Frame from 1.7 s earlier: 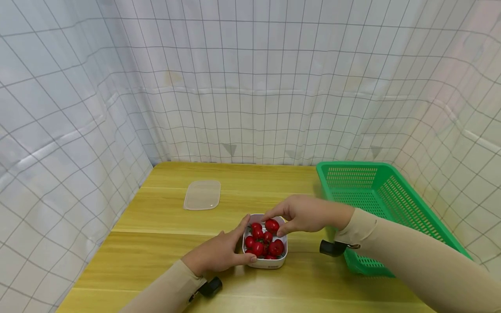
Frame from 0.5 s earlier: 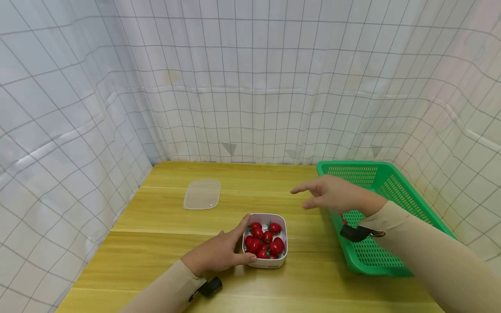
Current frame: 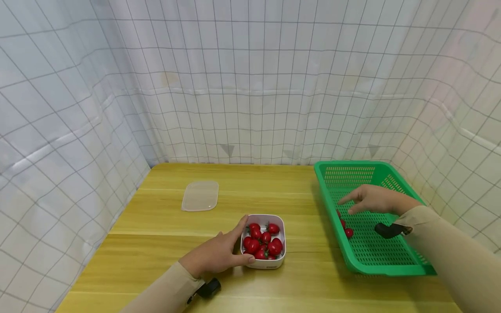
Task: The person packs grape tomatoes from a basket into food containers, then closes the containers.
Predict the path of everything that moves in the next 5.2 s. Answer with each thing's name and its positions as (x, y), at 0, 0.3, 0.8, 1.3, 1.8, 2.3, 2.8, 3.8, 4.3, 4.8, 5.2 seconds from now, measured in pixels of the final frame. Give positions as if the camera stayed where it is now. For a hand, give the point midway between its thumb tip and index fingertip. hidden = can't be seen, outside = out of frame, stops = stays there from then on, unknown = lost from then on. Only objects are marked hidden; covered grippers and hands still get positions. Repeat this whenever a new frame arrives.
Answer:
red grape tomato: (348, 233) (348, 233) (348, 233) (350, 237) (352, 235) (351, 235) (351, 234) (356, 226) (348, 198) (304, 203) (279, 215)
right hand: (333, 209) (338, 226) (340, 233) (340, 237) (343, 236) (343, 236) (343, 236) (345, 226) (336, 201) (295, 206) (270, 219)

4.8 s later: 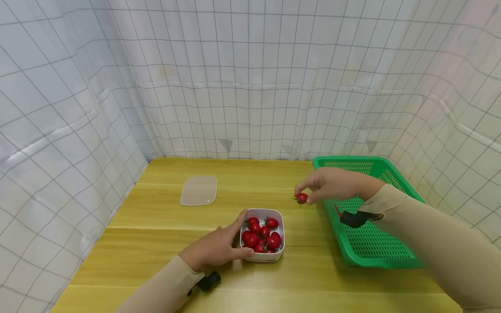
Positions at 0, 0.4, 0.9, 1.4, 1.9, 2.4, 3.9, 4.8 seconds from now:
red grape tomato: (302, 198) (278, 210) (272, 215) (268, 219) (272, 222) stops
right hand: (293, 201) (269, 214) (264, 218) (258, 222) (279, 202) (336, 199) (336, 216) (331, 217)

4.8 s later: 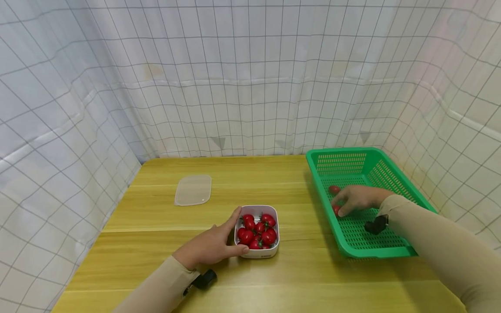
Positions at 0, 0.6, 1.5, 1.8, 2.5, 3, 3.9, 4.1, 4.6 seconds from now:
red grape tomato: (337, 210) (336, 210) (336, 210) (336, 210) (337, 208) (336, 184) (280, 197) (272, 200) (264, 205)
right hand: (326, 210) (325, 210) (325, 211) (326, 211) (326, 208) (324, 188) (270, 200) (262, 204) (254, 209)

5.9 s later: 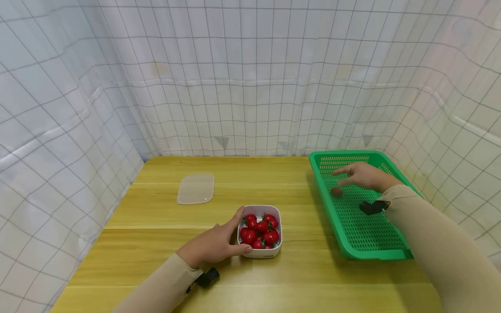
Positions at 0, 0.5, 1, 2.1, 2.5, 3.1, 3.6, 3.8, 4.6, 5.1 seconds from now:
red grape tomato: (337, 191) (337, 191) (336, 191) (336, 191) (336, 191) (338, 188) (330, 169) (313, 171) (262, 199) (261, 203)
right hand: (324, 180) (327, 193) (326, 193) (326, 191) (326, 192) (327, 189) (318, 171) (302, 174) (252, 202) (251, 206)

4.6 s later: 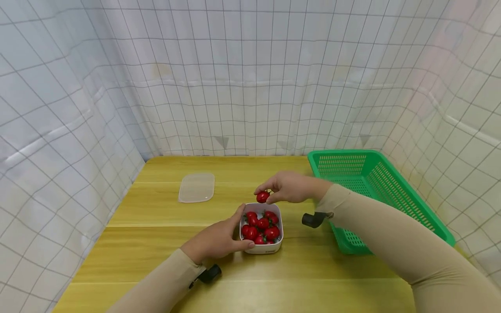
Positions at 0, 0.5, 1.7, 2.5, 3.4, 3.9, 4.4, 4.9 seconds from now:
red grape tomato: (262, 197) (261, 200) (257, 212) stops
left hand: (242, 222) (242, 222) (190, 183) (175, 183) (178, 190) stops
right hand: (253, 200) (251, 203) (213, 178) (196, 181) (199, 189) (202, 194) stops

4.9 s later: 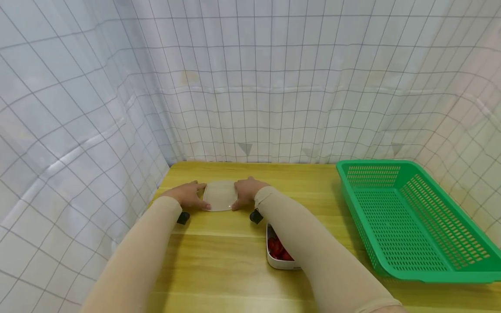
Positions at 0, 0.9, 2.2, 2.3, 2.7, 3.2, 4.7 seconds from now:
translucent plastic lid: (220, 196) (220, 195) (238, 169) (242, 167) (264, 169) (279, 177) (291, 196)
left hand: (201, 195) (202, 195) (218, 169) (222, 168) (243, 167) (258, 174) (266, 189)
right hand: (226, 200) (227, 201) (242, 166) (246, 165) (266, 167) (284, 168) (299, 186)

